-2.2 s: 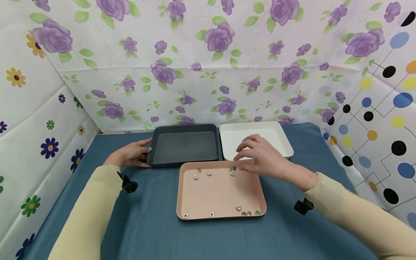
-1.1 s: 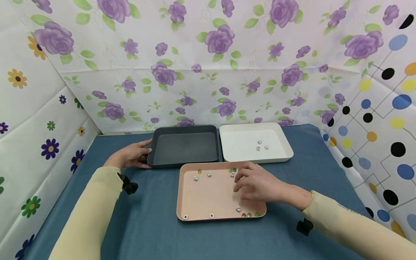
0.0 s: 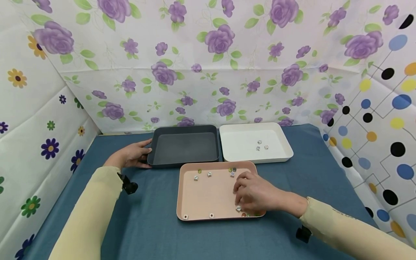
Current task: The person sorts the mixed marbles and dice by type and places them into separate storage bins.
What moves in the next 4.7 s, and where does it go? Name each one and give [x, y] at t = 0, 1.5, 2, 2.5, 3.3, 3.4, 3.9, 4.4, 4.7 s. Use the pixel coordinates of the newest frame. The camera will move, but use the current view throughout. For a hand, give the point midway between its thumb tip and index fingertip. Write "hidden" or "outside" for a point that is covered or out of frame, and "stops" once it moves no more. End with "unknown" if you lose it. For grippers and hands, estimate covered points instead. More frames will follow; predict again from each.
white die: [239, 209] [240, 187] [242, 173] [247, 159] [251, 138] [251, 136] [253, 130] [253, 131] [252, 136]
right hand: [235, 205] [238, 185] [241, 173] [246, 159] [250, 139] [250, 137] [252, 132] [252, 132] [250, 137]

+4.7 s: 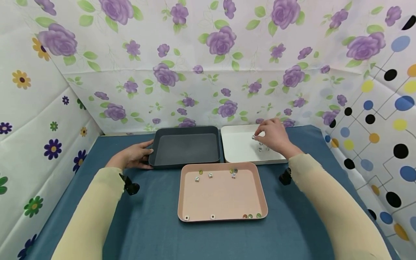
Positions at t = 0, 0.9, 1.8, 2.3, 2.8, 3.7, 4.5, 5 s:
white die: [254, 137] [252, 147] stops
right hand: [252, 138] [249, 146] [253, 136] [253, 136] [255, 140] [243, 156] [239, 189] [239, 204]

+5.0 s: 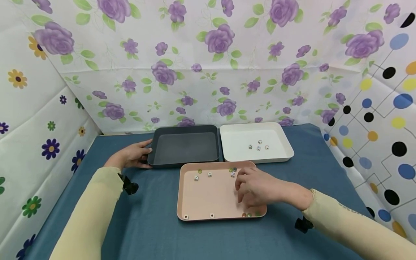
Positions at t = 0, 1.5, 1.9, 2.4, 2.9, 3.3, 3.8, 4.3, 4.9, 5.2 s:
red glass marble: [244, 214] hidden [239, 214] [236, 204] [234, 192] [232, 179] [230, 170] [230, 158] [227, 144] [225, 139]
right hand: [238, 202] [237, 211] [234, 211] [234, 200] [234, 190] [231, 177] [230, 167] [228, 157] [226, 144] [224, 139]

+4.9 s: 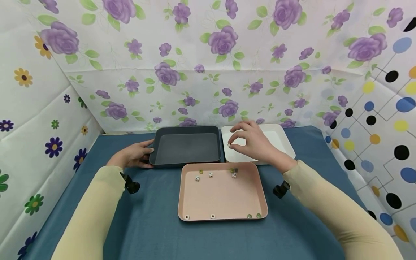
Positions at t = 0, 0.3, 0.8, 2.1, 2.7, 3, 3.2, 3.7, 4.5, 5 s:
red glass marble: [230, 145] [226, 139] [224, 135] [213, 143] [211, 137] stops
right hand: [228, 145] [226, 140] [221, 135] [211, 143] [213, 142] [217, 140] [222, 140] [233, 143] [233, 158] [236, 166]

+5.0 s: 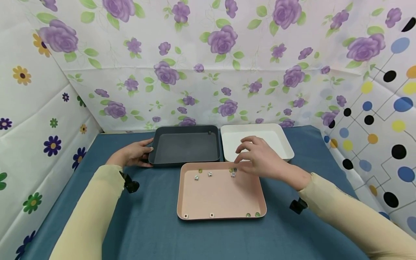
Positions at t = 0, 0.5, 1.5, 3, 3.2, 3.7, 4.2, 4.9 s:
green glass marble: [248, 214] [248, 214] [248, 214] hidden hidden [247, 210] [246, 203] [243, 190]
right hand: [235, 165] [238, 177] [242, 205] [243, 211] [243, 211] [243, 207] [243, 200] [240, 189]

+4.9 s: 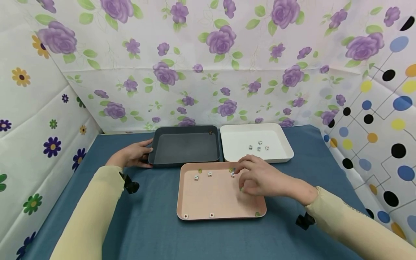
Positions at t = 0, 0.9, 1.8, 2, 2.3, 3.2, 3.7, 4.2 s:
green glass marble: [242, 190] [240, 168] [229, 148] [227, 147] [224, 144] [216, 142] [215, 145] [215, 147]
right hand: [240, 189] [237, 167] [227, 149] [225, 147] [223, 144] [214, 142] [212, 144] [212, 145]

